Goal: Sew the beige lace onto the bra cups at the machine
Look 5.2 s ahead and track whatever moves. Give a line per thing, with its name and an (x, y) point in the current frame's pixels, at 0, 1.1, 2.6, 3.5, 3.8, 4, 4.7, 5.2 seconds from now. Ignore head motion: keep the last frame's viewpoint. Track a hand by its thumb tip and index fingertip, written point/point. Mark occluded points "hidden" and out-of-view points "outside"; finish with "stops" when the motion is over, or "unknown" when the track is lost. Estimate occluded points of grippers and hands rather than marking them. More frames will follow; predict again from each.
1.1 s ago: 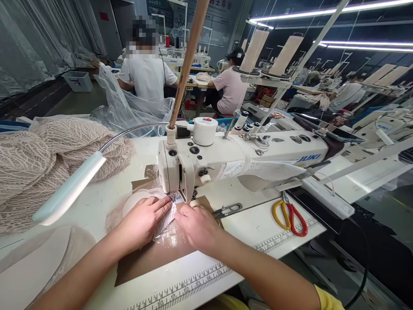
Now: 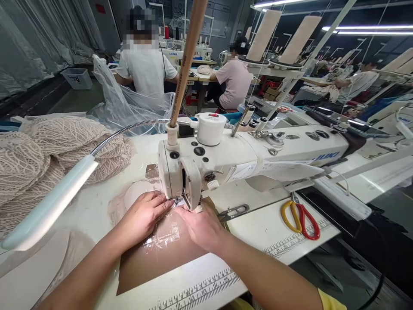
beige bra cup with lace: (139, 201) (154, 240) (154, 229) (151, 215) (150, 211) (150, 212) (148, 207) (146, 204)
left hand: (164, 209)/(177, 205) (167, 227)/(178, 214) (167, 223)/(176, 212) (169, 217)/(175, 213) (168, 215)/(173, 211) (168, 221)/(172, 211) (171, 224)/(180, 215) (169, 225)/(178, 216)
right hand: (190, 218)/(175, 210) (188, 219)/(180, 218) (188, 221)/(177, 215) (188, 218)/(182, 219) (189, 215)/(178, 211) (189, 214)/(178, 209) (187, 219)/(180, 218) (187, 221)/(180, 222)

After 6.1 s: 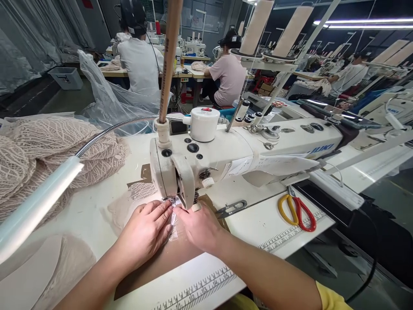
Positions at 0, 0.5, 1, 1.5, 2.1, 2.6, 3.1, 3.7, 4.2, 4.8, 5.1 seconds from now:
beige bra cup with lace: (139, 209) (136, 212) (136, 212) (132, 212) (132, 210) (129, 204) (125, 196) (116, 199) stops
beige bra cup with lace: (39, 275) (39, 275) (39, 275) (39, 275) (39, 275) (39, 275) (39, 275) (13, 307) (164, 268) (166, 255) (164, 255)
left hand: (171, 223)/(174, 211) (167, 229)/(173, 223) (170, 223)/(176, 214) (167, 220)/(170, 212) (168, 223)/(174, 216) (161, 212)/(166, 209) (143, 200)/(147, 189) outside (156, 244)/(167, 216) (164, 214)/(165, 214) (159, 212)/(164, 209)
right hand: (186, 217)/(175, 211) (186, 215)/(177, 210) (187, 226)/(179, 227) (186, 213)/(176, 207) (188, 221)/(177, 217) (185, 217)/(173, 210) (184, 215)/(173, 211) (185, 215)/(176, 218) (179, 245)/(179, 250) (177, 228)/(179, 223) (180, 224)/(181, 224)

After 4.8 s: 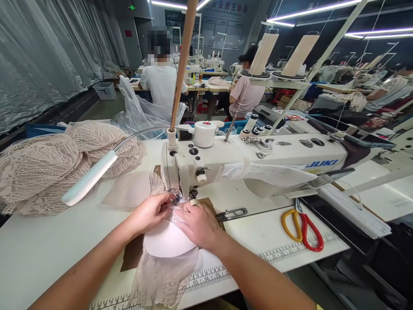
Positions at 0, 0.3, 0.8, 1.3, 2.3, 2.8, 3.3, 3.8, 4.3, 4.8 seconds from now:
beige bra cup with lace: (167, 248) (165, 247) (167, 246) (163, 241) (153, 231) (150, 229) (149, 225) (149, 221) (150, 219) (153, 215)
left hand: (168, 208)/(169, 208) (164, 204)/(169, 202) (171, 229)/(177, 213) (165, 226)/(178, 212) (155, 217)/(173, 205) (171, 217)/(177, 212) (169, 214)/(174, 210) (171, 220)/(180, 210) (170, 215)/(179, 206) (169, 212)/(176, 211)
right hand: (178, 222)/(181, 219) (181, 220)/(183, 220) (207, 204)/(204, 195) (182, 217)/(181, 212) (189, 211)/(188, 216) (189, 217)/(182, 218) (188, 213)/(178, 206) (186, 212)/(179, 208) (188, 211)/(179, 205) (189, 214)/(179, 207)

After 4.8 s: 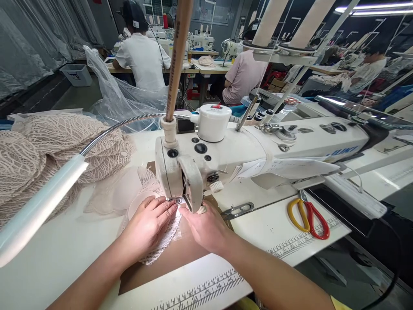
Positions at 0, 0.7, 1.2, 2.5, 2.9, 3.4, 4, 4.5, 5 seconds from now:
beige bra cup with lace: (150, 219) (151, 210) (150, 211) (149, 207) (149, 207) (150, 208) (149, 208) (149, 207) (149, 204)
left hand: (169, 217)/(177, 214) (171, 226)/(173, 206) (152, 239)/(164, 223) (169, 224)/(177, 217) (162, 223)/(173, 220) (172, 225)/(178, 214) (170, 228)/(177, 215) (171, 226)/(178, 216) (171, 221)/(176, 217)
right hand: (192, 217)/(180, 209) (190, 216)/(181, 213) (190, 217)/(185, 220) (193, 219)/(178, 213) (195, 222)/(179, 217) (194, 215)/(179, 204) (193, 226)/(181, 223) (193, 233)/(183, 231) (193, 229)/(185, 228)

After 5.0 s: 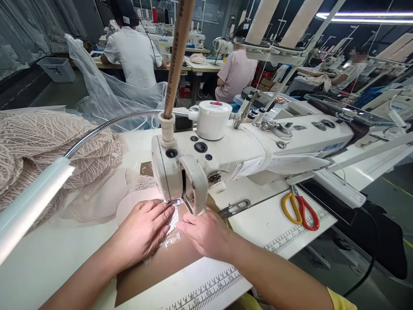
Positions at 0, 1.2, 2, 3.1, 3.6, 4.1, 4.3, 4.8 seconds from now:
beige bra cup with lace: (145, 208) (129, 219) (129, 221) (127, 215) (127, 213) (127, 213) (127, 214) (126, 211)
left hand: (168, 224)/(174, 218) (165, 231)/(165, 219) (167, 230)/(176, 222) (164, 225)/(167, 231) (167, 227)/(161, 233) (169, 224)/(168, 236) (169, 228)/(176, 221) (161, 221)/(173, 214)
right hand: (191, 230)/(184, 230) (192, 213)/(180, 208) (188, 224)/(181, 225) (187, 217)/(177, 209) (175, 220)/(186, 224) (177, 221)/(184, 225) (182, 226)/(186, 232) (182, 224)/(186, 227)

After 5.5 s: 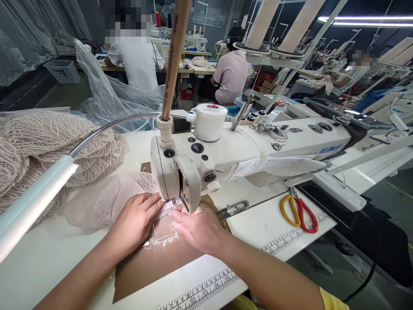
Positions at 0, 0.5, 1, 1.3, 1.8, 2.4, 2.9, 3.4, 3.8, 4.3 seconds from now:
beige bra cup with lace: (123, 201) (119, 198) (153, 267) (149, 264) (147, 278) (147, 286) (146, 292) (147, 297) (147, 302) (150, 304)
small dark metal thread snips: (234, 209) (234, 209) (225, 213) (228, 210) (235, 208) (231, 215) (173, 229) (166, 235) stops
left hand: (153, 211)/(164, 208) (152, 206)/(154, 196) (156, 296)/(171, 262) (155, 226)/(153, 209) (152, 238)/(149, 237) (152, 243)/(158, 238) (153, 251)/(159, 248) (156, 253)/(158, 254) (158, 258)/(146, 265) (156, 266)/(161, 254)
right hand: (175, 224)/(173, 214) (187, 229)/(181, 220) (239, 222)/(225, 217) (235, 212)/(227, 210) (239, 212)/(229, 203) (229, 219)/(220, 204) (166, 240)/(161, 231) (161, 243)/(155, 241) (162, 248)/(157, 244) (162, 248)/(157, 237)

